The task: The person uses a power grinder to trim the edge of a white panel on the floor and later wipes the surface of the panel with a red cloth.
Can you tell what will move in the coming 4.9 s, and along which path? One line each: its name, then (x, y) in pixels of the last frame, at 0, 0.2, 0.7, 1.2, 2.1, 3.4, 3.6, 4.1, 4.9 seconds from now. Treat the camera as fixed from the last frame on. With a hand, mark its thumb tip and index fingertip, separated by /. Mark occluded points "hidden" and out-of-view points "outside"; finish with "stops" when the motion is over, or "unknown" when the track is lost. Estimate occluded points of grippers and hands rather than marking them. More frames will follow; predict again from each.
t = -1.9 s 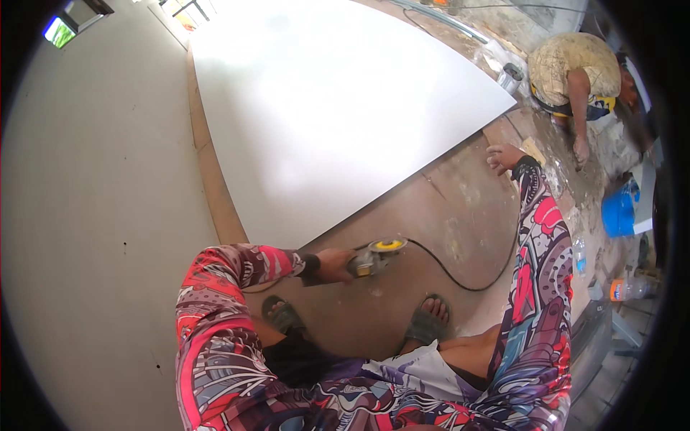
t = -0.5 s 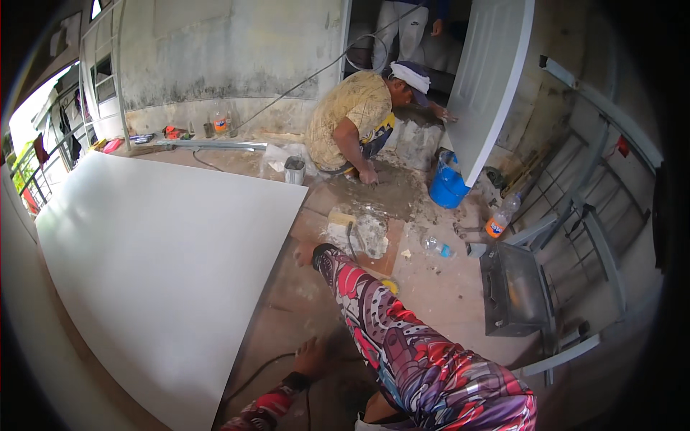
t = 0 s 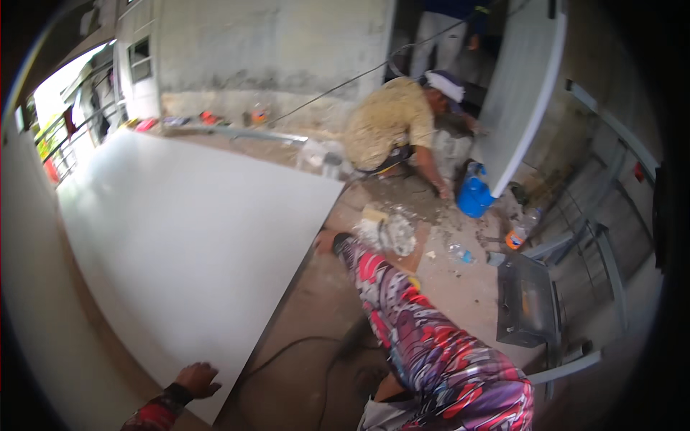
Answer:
left hand: (221, 386)/(216, 373) (249, 405)/(248, 391) (256, 390)/(254, 379) (261, 398)/(259, 389) (253, 387)/(251, 377) (209, 339)/(214, 320) (196, 353)/(196, 337) (192, 364)/(194, 346) (202, 354)/(201, 338)
right hand: (316, 254)/(313, 248) (278, 158)/(276, 153) (180, 271)/(176, 245) (212, 316)/(206, 291) (148, 137)/(167, 105) (299, 334)/(281, 320) (302, 323)/(291, 305) (298, 328)/(288, 308) (296, 332)/(292, 308)

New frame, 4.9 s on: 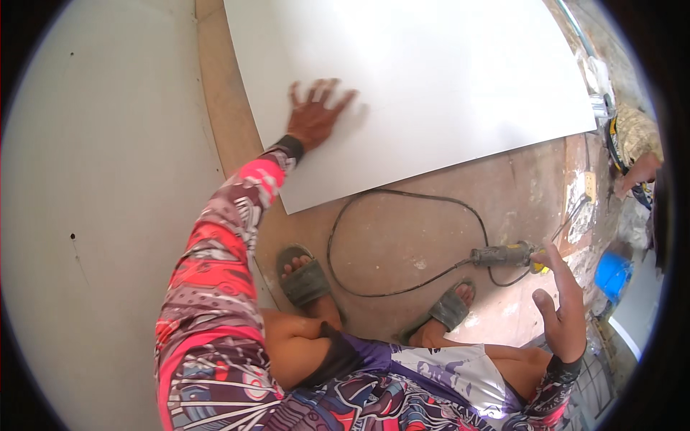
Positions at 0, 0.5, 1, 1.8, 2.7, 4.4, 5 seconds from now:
left hand: (331, 109)/(351, 91) (267, 80)/(262, 77) (256, 95)/(252, 91) (251, 98)/(248, 92) (249, 101)/(247, 98) unknown
right hand: (539, 289)/(551, 241) (519, 311)/(519, 267) (500, 322)/(500, 281) (499, 328)/(499, 283) (500, 330)/(498, 286) (499, 307)/(501, 267) (488, 319)/(487, 277)

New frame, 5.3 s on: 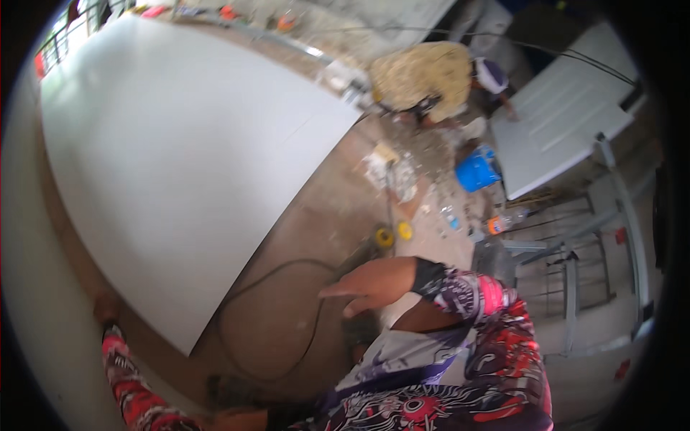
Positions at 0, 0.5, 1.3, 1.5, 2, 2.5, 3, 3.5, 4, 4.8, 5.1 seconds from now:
left hand: (111, 297)/(108, 299) (112, 303)/(110, 302) (127, 295)/(125, 294) (127, 295)/(124, 293) (120, 306)/(118, 306) (118, 288)/(117, 288) (134, 284)/(131, 278) (126, 293)/(126, 292) (132, 292)/(130, 292) (128, 295)/(127, 293) (130, 297)/(128, 295)
right hand: (350, 316)/(325, 292) (282, 279)/(276, 271) (256, 256)/(257, 254) (255, 257)/(256, 255) (232, 294)/(233, 284) (241, 257)/(242, 254) (257, 265)/(258, 251) (293, 276)/(279, 257) (365, 309)/(345, 288) (348, 316)/(320, 299) (347, 318)/(321, 302)

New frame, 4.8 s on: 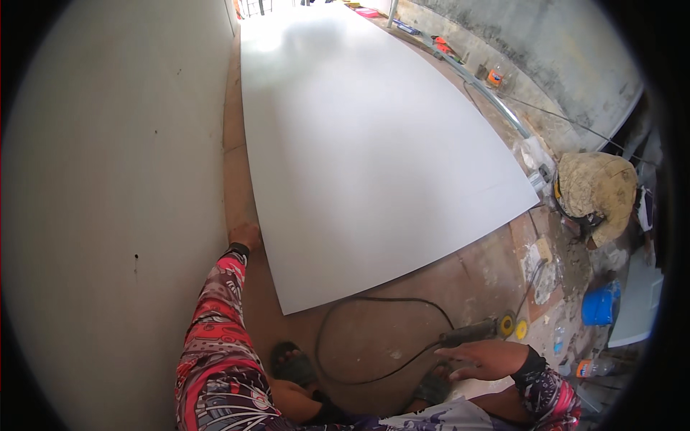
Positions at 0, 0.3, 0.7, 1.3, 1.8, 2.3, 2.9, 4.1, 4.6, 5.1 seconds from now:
left hand: (253, 236)/(253, 233) (253, 238)/(253, 235) (254, 237)/(253, 234) (252, 238)/(252, 236) (255, 238)/(254, 235) (253, 238)/(252, 235) (253, 236)/(253, 235) (243, 230)/(240, 228) (246, 232)/(239, 226) (298, 199)/(289, 194)
right hand: (454, 377)/(440, 350) (452, 379)/(439, 353) (453, 380)/(439, 353) (454, 379)/(439, 353) (453, 380)/(438, 354) (453, 380)/(437, 353) (453, 381)/(438, 355) (442, 374)/(432, 351) (492, 380)/(513, 343) (494, 389)/(502, 363)

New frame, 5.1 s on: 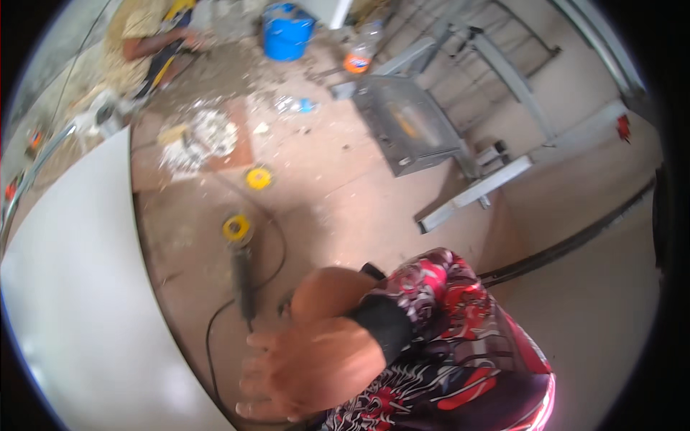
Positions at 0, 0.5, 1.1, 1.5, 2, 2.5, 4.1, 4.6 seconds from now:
left hand: outside outside outside outside (163, 428)/(158, 426) outside unknown
right hand: (289, 408)/(246, 406) (306, 418)/(260, 418) (303, 410)/(244, 403) (299, 396)/(244, 388) (207, 271)/(202, 261) (212, 324)/(182, 304) (458, 317)/(445, 302) (250, 131)/(253, 156)

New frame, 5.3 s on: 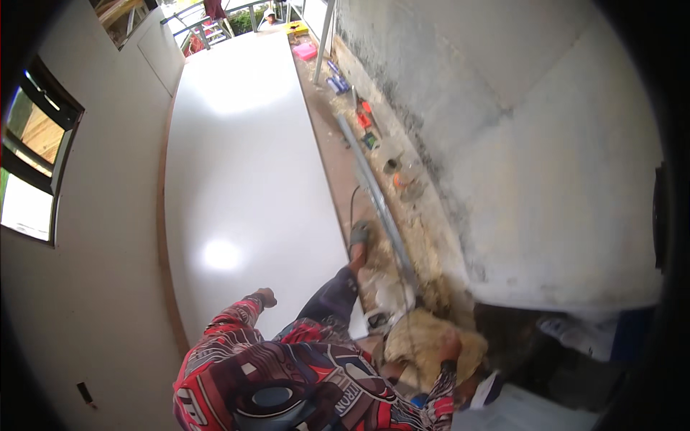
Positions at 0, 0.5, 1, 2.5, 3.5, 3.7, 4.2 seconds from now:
left hand: (273, 299)/(266, 301) (352, 152)/(349, 153) (298, 140)/(295, 146) (268, 106)/(267, 113) (240, 12)/(237, 16) (254, 36)/(251, 42) (270, 63)/(271, 69)
right hand: (439, 332)/(444, 326) (447, 222)/(447, 219) (412, 121)/(412, 120) (314, 0)/outside outside outside outside

